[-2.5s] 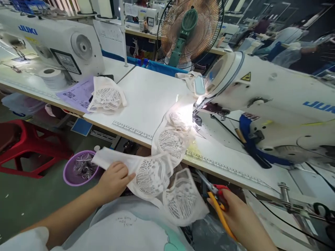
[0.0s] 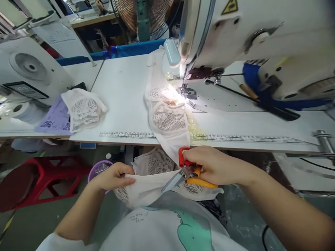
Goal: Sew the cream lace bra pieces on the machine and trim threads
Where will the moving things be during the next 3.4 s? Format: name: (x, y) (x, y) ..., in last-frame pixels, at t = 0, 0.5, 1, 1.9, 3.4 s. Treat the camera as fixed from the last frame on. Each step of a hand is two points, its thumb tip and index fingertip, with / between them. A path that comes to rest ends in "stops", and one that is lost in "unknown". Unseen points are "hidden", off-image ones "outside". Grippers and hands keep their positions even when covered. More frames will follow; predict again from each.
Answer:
scissors with red and orange handles: (186, 173) (182, 165) (186, 166) (185, 160) (197, 187)
cream lace bra: (157, 185) (164, 182) (175, 186) (175, 182) (168, 180)
left hand: (136, 180)/(130, 184) (149, 176)/(156, 170) (165, 199)/(161, 198) (157, 176)/(153, 178) (172, 166)/(171, 167)
right hand: (191, 171)/(192, 173) (178, 171)/(183, 166) (184, 174)/(188, 168) (178, 172)/(187, 159) (195, 208)/(207, 203)

